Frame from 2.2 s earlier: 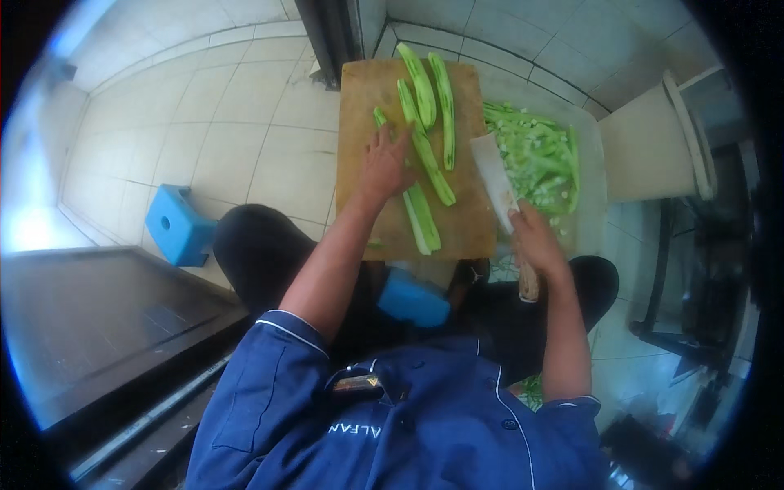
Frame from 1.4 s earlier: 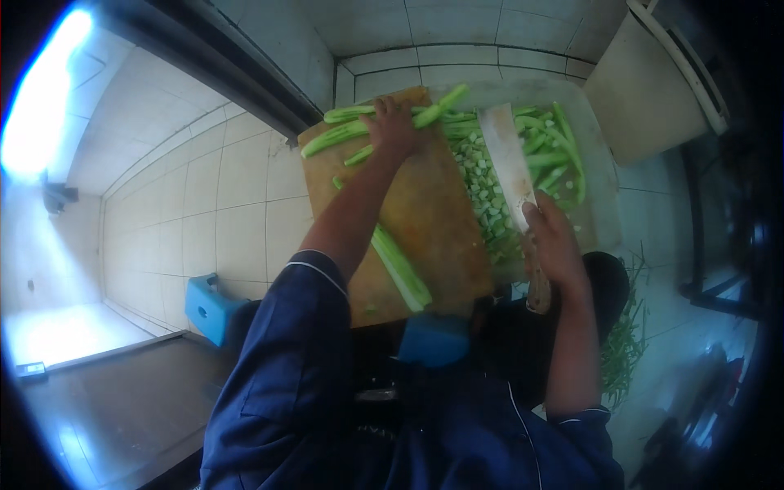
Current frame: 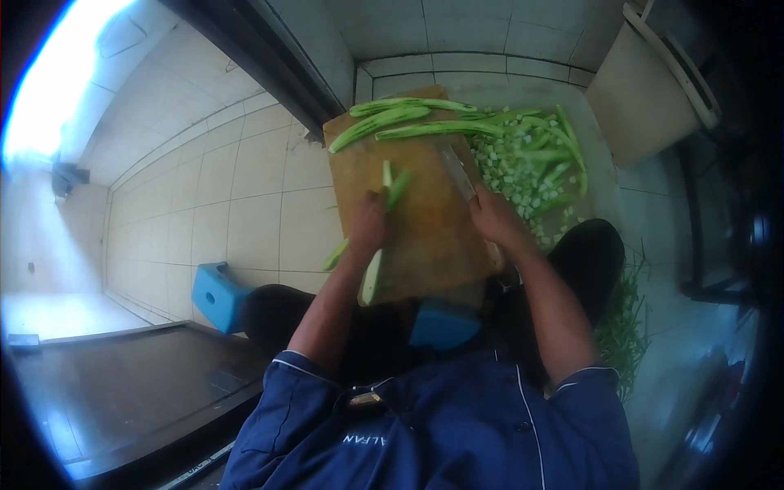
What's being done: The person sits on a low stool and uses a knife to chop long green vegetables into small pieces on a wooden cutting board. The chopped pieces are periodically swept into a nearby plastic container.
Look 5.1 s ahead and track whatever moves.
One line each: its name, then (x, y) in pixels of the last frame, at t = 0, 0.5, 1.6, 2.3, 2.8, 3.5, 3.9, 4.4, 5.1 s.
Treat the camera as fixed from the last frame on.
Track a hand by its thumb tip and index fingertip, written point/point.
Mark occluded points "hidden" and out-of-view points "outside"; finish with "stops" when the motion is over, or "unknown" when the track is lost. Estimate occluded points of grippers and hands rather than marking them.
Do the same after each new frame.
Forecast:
cleaver with wooden handle: (469, 190) (486, 192) (484, 205) (487, 209) (479, 209) (458, 218) (448, 217) (500, 205) (479, 207)
split peeled green gourd: (376, 227) (395, 228) (408, 227) (411, 228) (406, 229) (398, 231) (393, 231) (409, 220) (422, 213)
left hand: (391, 218)/(387, 189) (421, 216)/(421, 197) (447, 221)/(447, 198) (456, 218)/(456, 197) (452, 224)/(448, 197) (434, 230)/(431, 203) (428, 237)/(421, 203) (424, 234)/(429, 203) (436, 230)/(438, 199)
right hand: (474, 197)/(480, 199) (492, 207)/(499, 207) (500, 238)/(502, 227) (493, 242)/(499, 230) (485, 244)/(491, 230) (470, 247)/(476, 234) (460, 254)/(466, 240) (499, 227)/(507, 219) (483, 240)/(492, 225)

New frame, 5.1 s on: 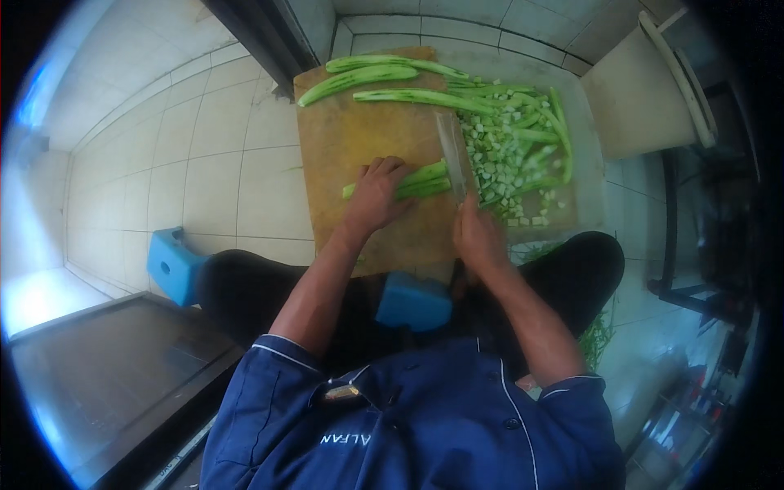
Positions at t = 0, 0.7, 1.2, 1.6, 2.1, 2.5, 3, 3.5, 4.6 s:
cleaver with wooden handle: (458, 181) (433, 186) (419, 188) (415, 191) (451, 184) (443, 184) (430, 186) (413, 191) (490, 165)
split peeled green gourd: (398, 185) (393, 189) (385, 193) (382, 195) (409, 184) (406, 185) (402, 188) (397, 189) hidden
left hand: (410, 202)/(414, 169) (390, 211)/(390, 171) (372, 217)/(375, 177) (368, 216)/(370, 180) (408, 202)/(410, 166) (404, 204)/(405, 167) (398, 206)/(399, 169) (387, 208)/(385, 171) (401, 118)/(401, 89)
right hand: (460, 217)/(471, 202) (439, 227)/(448, 210) (429, 229)/(437, 215) (429, 230)/(437, 208) (458, 216)/(467, 205) (447, 221)/(456, 205) (435, 224)/(445, 208) (424, 231)/(431, 213) (487, 184)/(495, 181)

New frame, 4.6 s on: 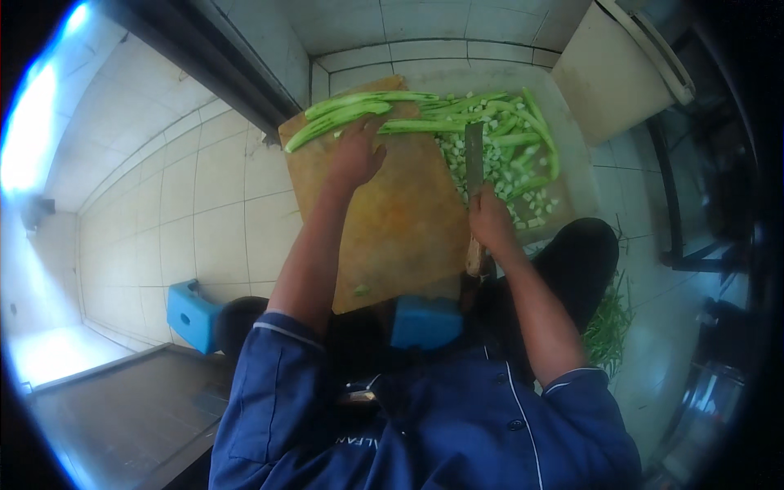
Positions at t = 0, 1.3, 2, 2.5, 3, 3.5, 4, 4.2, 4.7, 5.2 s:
cleaver with wooden handle: (474, 179) (391, 184) (385, 176) (396, 205) (403, 228) (417, 250) (434, 280) (475, 259) (484, 196) (452, 183)
long peeled green gourd: (419, 126) (392, 207) (392, 206) (392, 206) (395, 208) (400, 205) (396, 206) (399, 207) (387, 202) (367, 207)
left hand: (383, 150)/(378, 122) (394, 216)/(366, 192) (393, 213)/(367, 189) (388, 211)/(366, 187) (390, 209)/(366, 186) (391, 213)/(366, 189) (390, 213)/(368, 188) (386, 221)/(382, 187) (401, 220)/(401, 200) (394, 200)/(396, 176)
right hand: (474, 198)/(482, 194) (390, 188)/(399, 185) (386, 198)/(394, 192) (403, 222)/(410, 219) (409, 242)/(414, 233) (431, 280)/(436, 261) (447, 303)/(453, 290) (486, 278)/(482, 271) (492, 204)/(491, 202) (457, 201)/(463, 192)

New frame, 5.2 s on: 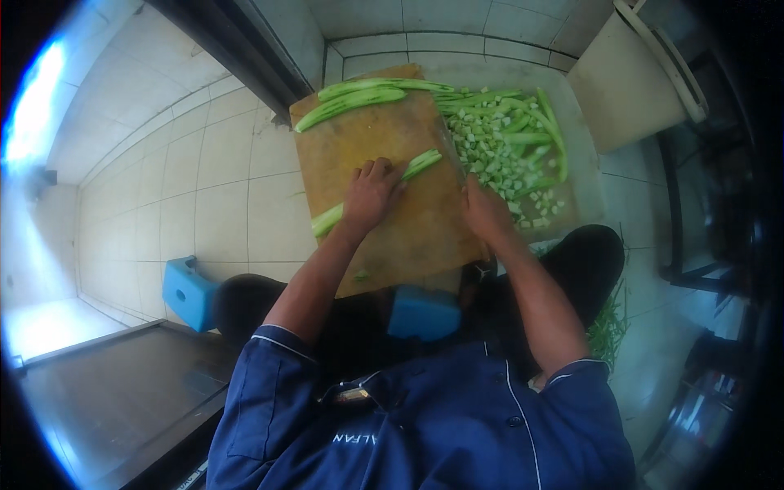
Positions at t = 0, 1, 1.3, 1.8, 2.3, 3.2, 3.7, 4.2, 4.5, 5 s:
cleaver with wooden handle: (462, 175) (469, 182) (461, 183) (450, 192) (439, 197) (456, 182) (441, 186) (430, 187) (421, 190) (411, 189)
long peeled green gourd: (375, 192) (383, 198) (382, 198) (378, 199) (371, 202) (391, 194) (391, 192) (390, 192) (385, 194) (380, 200)
left hand: (403, 188)/(407, 163) (415, 197)/(419, 178) (414, 196)/(418, 179) (414, 196)/(413, 180) (415, 197)/(408, 179) (399, 202)/(403, 180) (400, 201)/(404, 180) (399, 202)/(398, 178) (385, 207)/(384, 183) (379, 212)/(377, 191)
right hand: (466, 193)/(472, 185) (476, 210)/(484, 201) (471, 218)/(478, 207) (462, 225)/(468, 211) (449, 230)/(457, 218) (461, 213)/(468, 205) (450, 225)/(457, 211) (439, 227)/(446, 206) (433, 226)/(441, 210) (423, 228)/(429, 211)

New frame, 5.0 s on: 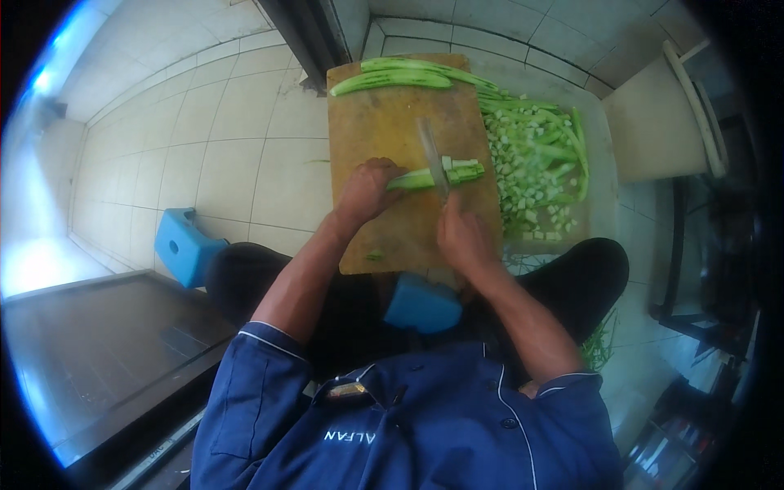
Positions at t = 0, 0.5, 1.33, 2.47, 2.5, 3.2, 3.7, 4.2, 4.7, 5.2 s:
cleaver with wooden handle: (440, 176) (424, 187) (456, 176) (426, 183) (422, 185) (465, 176) (507, 162) (461, 167) (438, 159) (433, 148)
short thick peeled green gourd: (388, 77) (388, 77) (388, 77) (388, 77) (388, 77) (388, 77) (393, 80) (422, 170) stops
left hand: (402, 193)/(404, 172) (388, 202)/(391, 176) (417, 197)/(421, 170) (403, 200)/(403, 174) (402, 200)/(402, 175) (372, 148)/(363, 131) (389, 95)/(383, 71) (429, 155)/(402, 128) (417, 157)/(396, 134) (420, 159)/(398, 133)
right hand: (445, 218)/(452, 202) (436, 228)/(442, 215) (462, 214)/(470, 201) (435, 229)/(443, 213) (433, 231)/(441, 215) (466, 208)/(474, 197) (501, 181)/(509, 181) (464, 179)/(468, 178) (441, 176)/(448, 175) (435, 158)/(443, 158)

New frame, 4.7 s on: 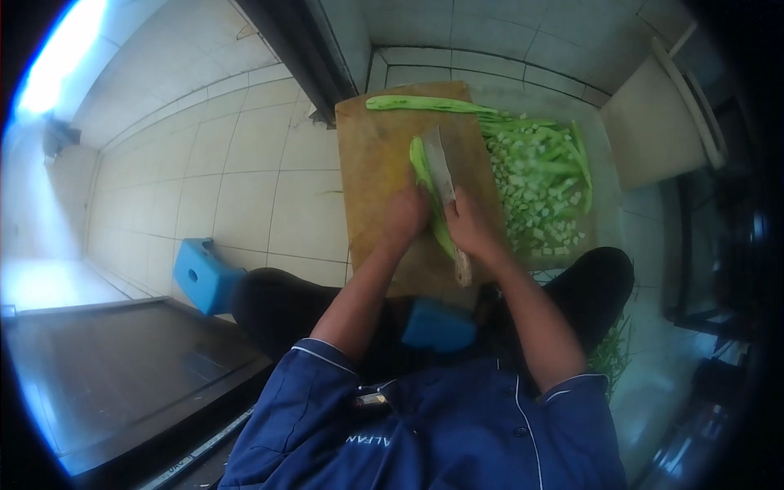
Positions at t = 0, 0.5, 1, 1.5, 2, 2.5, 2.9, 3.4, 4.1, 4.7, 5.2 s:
cleaver with wooden handle: (445, 186) (440, 176) (431, 160) (434, 178) (454, 221) (465, 245) (487, 233) (508, 211) (484, 198) (468, 200) (452, 206)
short thick peeled green gourd: (432, 198) (434, 199) (434, 202) (437, 206) (441, 207) (442, 203) (442, 204) (421, 191) (413, 200) (411, 201) (408, 204)
left hand: (425, 185)/(404, 164) (428, 187)/(406, 163) (426, 189)/(405, 162) (429, 191)/(405, 162) (428, 191)/(407, 162) (429, 194)/(404, 162) (446, 189)/(406, 163) (430, 205)/(441, 168) (435, 208)/(439, 182) (436, 208)/(438, 182) (430, 211)/(426, 183)
right hand: (449, 202)/(455, 200) (442, 186)/(449, 185) (433, 175)/(439, 170) (435, 190)/(445, 186) (463, 241)/(472, 235) (475, 274)/(482, 264) (493, 253)/(495, 243) (509, 230)/(516, 227) (485, 224)/(491, 220) (470, 235)/(477, 225) (458, 238)/(465, 231)

